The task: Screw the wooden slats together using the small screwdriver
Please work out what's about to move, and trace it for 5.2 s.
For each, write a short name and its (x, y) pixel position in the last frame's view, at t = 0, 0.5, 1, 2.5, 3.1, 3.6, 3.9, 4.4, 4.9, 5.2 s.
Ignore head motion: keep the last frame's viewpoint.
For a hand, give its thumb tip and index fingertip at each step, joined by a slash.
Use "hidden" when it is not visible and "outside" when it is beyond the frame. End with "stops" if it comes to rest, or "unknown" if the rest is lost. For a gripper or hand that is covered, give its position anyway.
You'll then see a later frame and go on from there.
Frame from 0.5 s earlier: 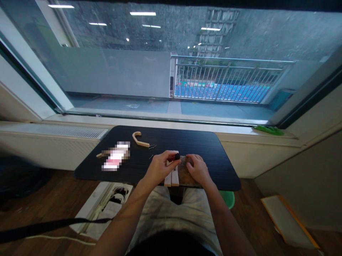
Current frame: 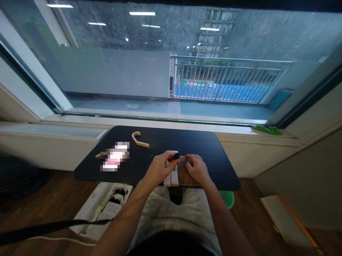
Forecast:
left hand: (178, 161)/(178, 155) (176, 161)/(179, 155) (175, 161)/(180, 158) (124, 161)/(125, 156) (163, 162)/(165, 155) (168, 163)/(169, 156) stops
right hand: (188, 163)/(185, 157) (188, 163)/(185, 157) (189, 163)/(185, 157) (177, 159)/(171, 154) (178, 157)/(173, 152) (180, 156)/(172, 151) (179, 156)/(171, 151) (178, 156)/(172, 151) (176, 156)/(172, 151) (174, 156)/(171, 151)

